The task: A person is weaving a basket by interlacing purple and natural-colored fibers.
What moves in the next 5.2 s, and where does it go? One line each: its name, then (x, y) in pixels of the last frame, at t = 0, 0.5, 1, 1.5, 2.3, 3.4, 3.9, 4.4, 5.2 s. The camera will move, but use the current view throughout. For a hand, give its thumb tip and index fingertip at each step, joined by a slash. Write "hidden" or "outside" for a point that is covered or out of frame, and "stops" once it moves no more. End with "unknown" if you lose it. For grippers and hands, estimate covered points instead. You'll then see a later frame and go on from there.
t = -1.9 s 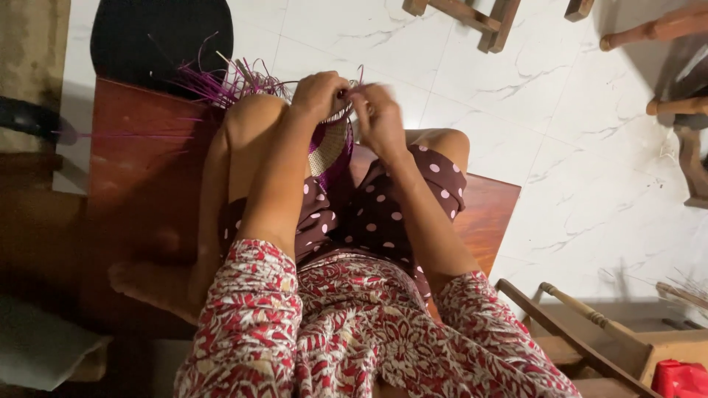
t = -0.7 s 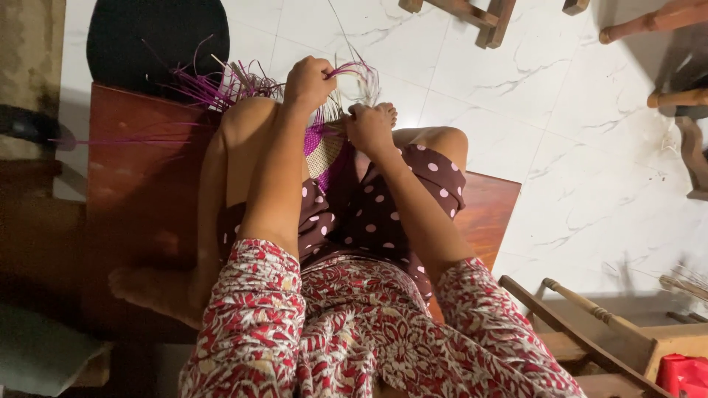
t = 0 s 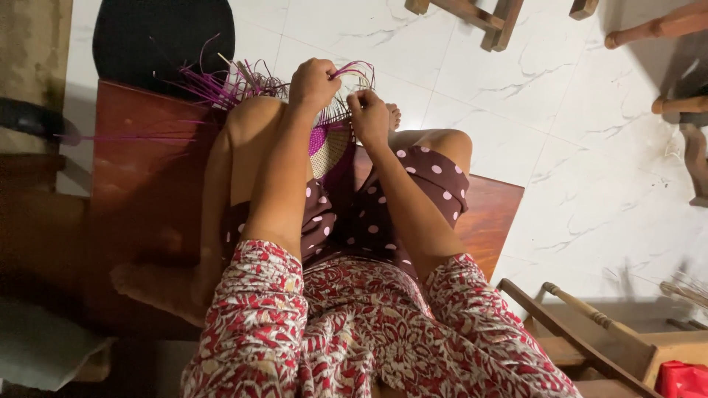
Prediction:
left hand: (336, 81)/(335, 87) (330, 79)/(331, 83) (333, 71)/(332, 64) (340, 112)/(339, 114) (344, 105)/(350, 106) (344, 104)/(353, 107) (346, 103)/(353, 107) (348, 103)/(356, 105) (363, 98)/(366, 95)
right hand: (351, 94)/(351, 102) (358, 109)/(341, 98) (350, 141)/(338, 139) (341, 115)/(342, 111) (347, 120)/(349, 127) (345, 120)/(348, 133) (348, 120)/(349, 127) (365, 107)/(364, 102) (347, 117)/(350, 112)

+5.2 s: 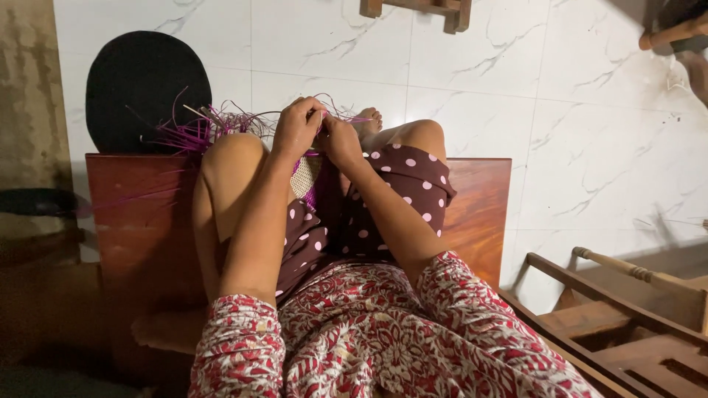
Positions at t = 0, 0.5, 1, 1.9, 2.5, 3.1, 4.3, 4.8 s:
left hand: (323, 113)/(325, 110) (312, 135)/(321, 130) (309, 126)/(310, 127) (315, 130)/(308, 133) (311, 129)/(311, 134) (326, 106)/(331, 109) (318, 127)/(318, 130) (296, 86)/(307, 64)
right hand: (317, 133)/(319, 128) (319, 129)/(323, 132) (321, 128)/(321, 132) (329, 132)/(350, 126) (322, 133)/(320, 128) (320, 127)/(323, 129) (316, 129)/(320, 123) (316, 122)/(323, 131)

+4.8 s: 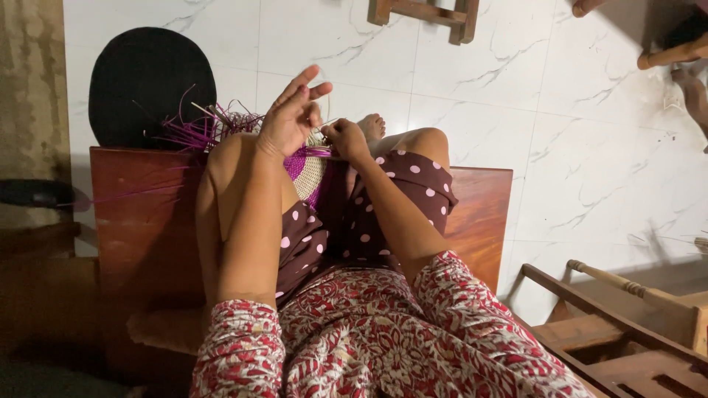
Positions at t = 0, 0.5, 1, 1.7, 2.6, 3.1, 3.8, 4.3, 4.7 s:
left hand: (306, 91)/(317, 70) (320, 125)/(312, 128) (335, 122)/(331, 126) (319, 123)/(313, 128) (322, 115)/(320, 125) (327, 119)/(327, 122) (300, 93)/(305, 100) (274, 56)/(267, 64) (310, 126)/(306, 132)

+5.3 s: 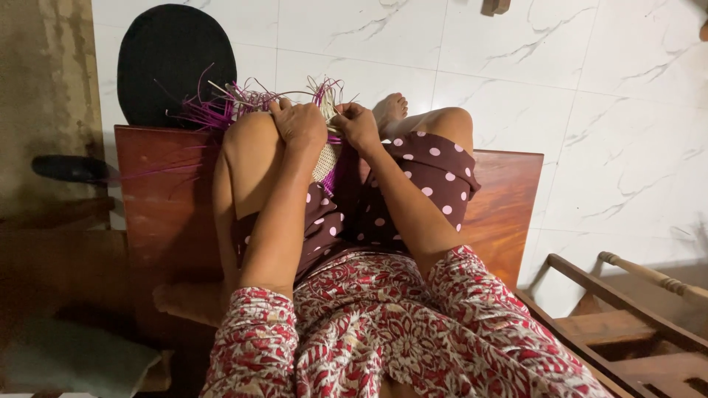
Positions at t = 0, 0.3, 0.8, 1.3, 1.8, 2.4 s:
right hand: (327, 119)/(330, 113) (327, 122)/(331, 114) (350, 115)/(348, 119) (352, 118)/(349, 115) (353, 117)/(350, 115) (348, 122)/(340, 116)

